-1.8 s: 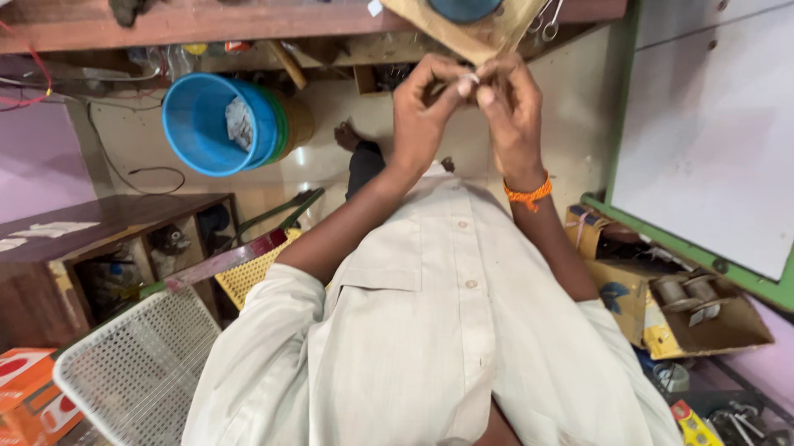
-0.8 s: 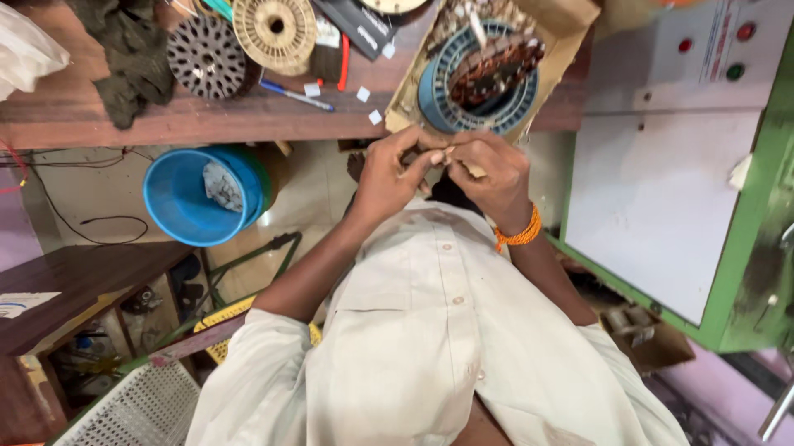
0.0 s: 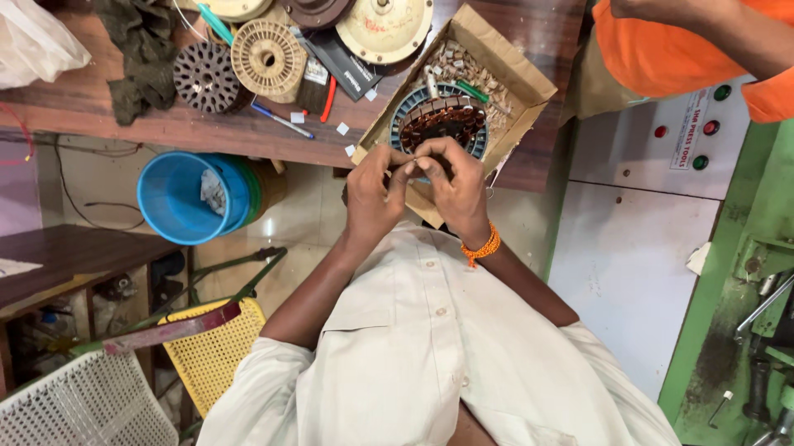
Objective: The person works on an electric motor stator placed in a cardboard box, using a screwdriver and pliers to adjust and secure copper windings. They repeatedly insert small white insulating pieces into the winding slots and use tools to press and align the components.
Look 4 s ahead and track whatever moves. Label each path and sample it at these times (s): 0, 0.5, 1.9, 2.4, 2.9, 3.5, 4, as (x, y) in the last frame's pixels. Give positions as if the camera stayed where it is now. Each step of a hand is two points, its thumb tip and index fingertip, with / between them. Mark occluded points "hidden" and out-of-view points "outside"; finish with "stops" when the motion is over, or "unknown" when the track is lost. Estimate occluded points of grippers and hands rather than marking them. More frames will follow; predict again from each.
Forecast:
small white insulating piece: (410, 189) (424, 187) (464, 105) (462, 112) (462, 108) stops
left hand: (411, 162)/(404, 161) (412, 199)/(416, 175) (448, 130)/(441, 89) (457, 124)/(458, 91) (459, 124)/(459, 91) (445, 118)/(439, 84) (354, 50)/(345, 45)
right hand: (418, 158)/(422, 154) (430, 182)/(433, 180) (473, 102)/(480, 102) (474, 111)/(470, 105) (478, 112)/(471, 102) (475, 106)/(474, 95) (477, 104)/(476, 98)

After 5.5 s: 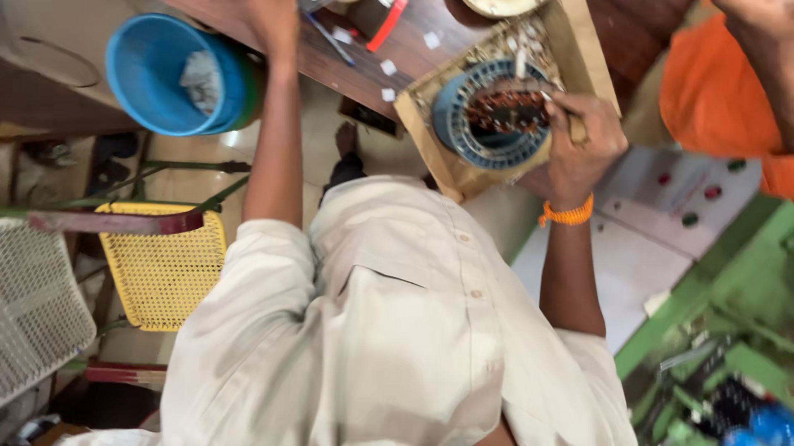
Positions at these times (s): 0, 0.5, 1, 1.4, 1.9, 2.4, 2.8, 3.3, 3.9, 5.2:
copper-wound motor stator with shaft: (511, 108) (514, 113) (522, 121) (536, 120) (558, 121) (532, 111) (506, 132) (496, 144) (496, 145) (508, 151)
small white insulating piece: (546, 97) (546, 98) (539, 103) (542, 103) (547, 104) (536, 103) (518, 135) (512, 150) (507, 159) (523, 147)
left hand: outside (524, 91)/(537, 73) (524, 108)/(530, 89) (534, 111)/(540, 88) (541, 115)/(549, 88) (531, 123)/(544, 70) (514, 142)/(507, 110) (512, 158)/(500, 123) (506, 162)/(491, 137) (515, 160)/(511, 132)
right hand: (551, 102)/(562, 99) (550, 102)/(561, 99) (551, 111)/(553, 105) (551, 111)/(552, 107) (553, 116)/(546, 105) (534, 109)/(561, 77) (519, 139)/(540, 110) (511, 149)/(530, 121) (513, 155)/(528, 135) (521, 150)/(535, 130)

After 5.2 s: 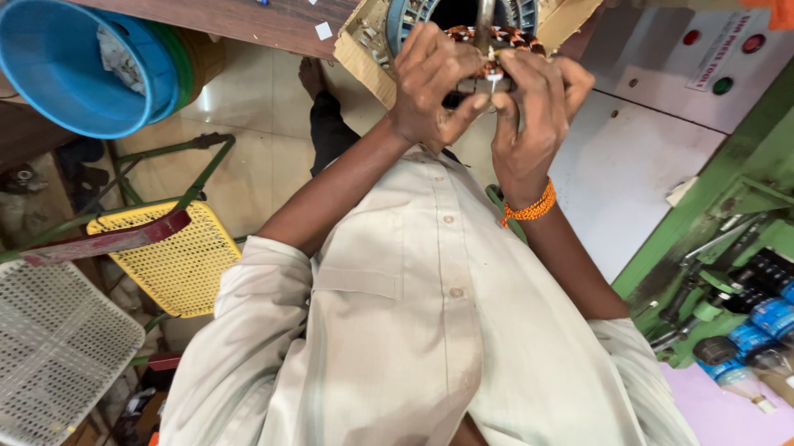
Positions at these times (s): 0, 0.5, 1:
copper-wound motor stator with shaft: (489, 62) (501, 8) outside
left hand: (488, 95)/(477, 58) (502, 15)/outside (318, 18)/outside
right hand: (491, 86)/(506, 49) (560, 87)/(557, 73) (514, 94)/(507, 93)

